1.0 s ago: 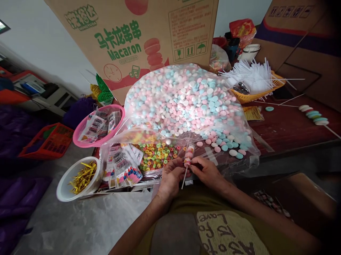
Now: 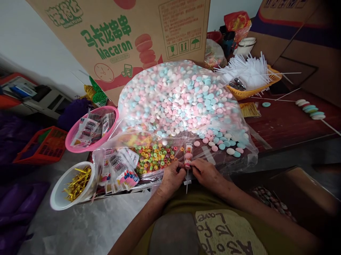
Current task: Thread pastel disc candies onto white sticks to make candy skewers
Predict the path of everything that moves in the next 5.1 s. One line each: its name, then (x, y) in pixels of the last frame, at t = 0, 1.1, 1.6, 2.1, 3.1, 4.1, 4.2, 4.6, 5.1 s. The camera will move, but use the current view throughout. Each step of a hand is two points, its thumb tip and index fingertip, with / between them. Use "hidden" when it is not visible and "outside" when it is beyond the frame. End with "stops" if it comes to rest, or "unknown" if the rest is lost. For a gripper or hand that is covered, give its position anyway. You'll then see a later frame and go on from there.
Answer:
wrapped pastel candy skewer: (188, 156) (184, 155) (182, 163) (187, 166) (181, 162) (181, 163) (177, 164) (177, 161) (175, 161)
left hand: (184, 169)/(185, 170) (185, 176)/(185, 173) (178, 188)/(181, 189) (180, 172)/(177, 154) (182, 169)/(186, 167) (180, 167)/(180, 175) (179, 168)/(183, 176) (175, 166)/(177, 173) (176, 163)/(177, 172)
right hand: (194, 168)/(189, 170) (192, 174)/(190, 176) (192, 185)/(187, 189) (192, 163)/(196, 164) (184, 165)/(190, 166) (177, 163)/(178, 164) (175, 163)/(177, 164) (183, 154)/(178, 147) (202, 140)/(201, 140)

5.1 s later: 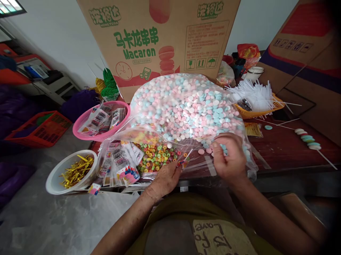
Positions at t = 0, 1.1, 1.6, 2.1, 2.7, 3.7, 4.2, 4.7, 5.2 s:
wrapped pastel candy skewer: (181, 163) (184, 165) (148, 177) (115, 188) (138, 191) (159, 200) (205, 189) (172, 178) (171, 180)
left hand: (182, 165)/(181, 174) (180, 171)/(180, 165) unknown
right hand: (214, 147)/(212, 146) (180, 168)/(182, 172) (172, 163)/(180, 163) (157, 178)/(167, 180) (166, 170)/(169, 175) (181, 183)/(172, 180) (202, 181)/(209, 196) (203, 141)/(204, 143) (208, 135)/(208, 137)

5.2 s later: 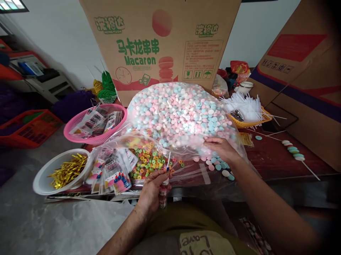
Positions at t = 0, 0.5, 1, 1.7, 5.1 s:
wrapped pastel candy skewer: (164, 188) (168, 185) (177, 185) (170, 190) hidden
left hand: (168, 174)/(167, 174) (172, 171)/(170, 171) (180, 183)/(180, 181) (172, 178)/(172, 185) (66, 204)/(66, 202)
right hand: (203, 144)/(202, 145) (183, 179)/(170, 172) (177, 181)/(180, 157) (175, 183)/(176, 179) (123, 178)/(115, 166)

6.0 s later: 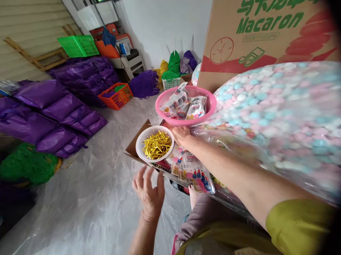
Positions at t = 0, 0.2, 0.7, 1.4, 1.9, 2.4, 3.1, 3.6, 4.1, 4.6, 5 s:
clear printed candy wrapper: hidden hidden (188, 159) (324, 233) outside outside outside outside outside outside outside
left hand: (162, 174)/(156, 168) (183, 178)/(181, 173) (183, 152)/(181, 153) outside/(306, 210) outside outside outside outside outside outside outside
right hand: (164, 132)/(165, 128) (175, 134)/(172, 130) (309, 206)/(313, 217) outside/(317, 225) outside outside unknown

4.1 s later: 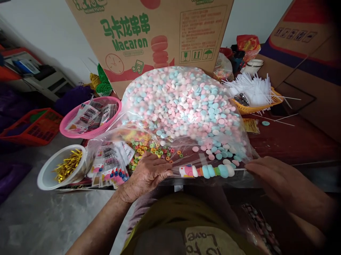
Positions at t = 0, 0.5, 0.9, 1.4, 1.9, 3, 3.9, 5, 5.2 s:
pastel candy skewer: (208, 171) (203, 172) (207, 175) (200, 177) (196, 174) (191, 177) (164, 182) (126, 200) (95, 201)
clear printed candy wrapper: (182, 171) (189, 173) (189, 177) (191, 177) (194, 174) (191, 177) (164, 183) (104, 199) (96, 201)
left hand: (171, 175)/(174, 170) (177, 175)/(180, 172) (179, 172)/(174, 188) (181, 172)/(171, 185) (182, 173)/(184, 166) (191, 180)/(187, 176) (167, 183)/(168, 178) (119, 203)/(127, 194) (97, 202)/(105, 201)
right hand: (259, 176)/(244, 169) (245, 173)/(234, 167) (252, 171)/(238, 166) (246, 175)/(232, 174) (229, 179)/(224, 181) (197, 178)/(186, 162) (168, 180)/(169, 183) (122, 191)/(129, 197) (67, 169)/(78, 172)

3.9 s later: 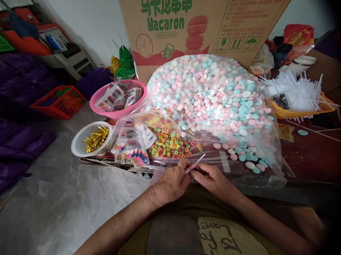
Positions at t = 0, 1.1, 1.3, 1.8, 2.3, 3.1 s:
pastel candy skewer: (189, 170) (154, 178) (121, 174) (107, 179) (108, 190) (135, 173)
clear printed candy wrapper: (188, 171) (128, 173) (121, 174) (107, 179) (108, 190) (135, 173)
left hand: (193, 172)/(191, 168) (145, 180)/(151, 174) (122, 175)/(128, 175) (105, 170)/(112, 172) (106, 177)/(112, 179) (135, 157)/(139, 162)
right hand: (194, 169)/(192, 172) (147, 170)/(155, 176) (101, 140)/(110, 145) unknown

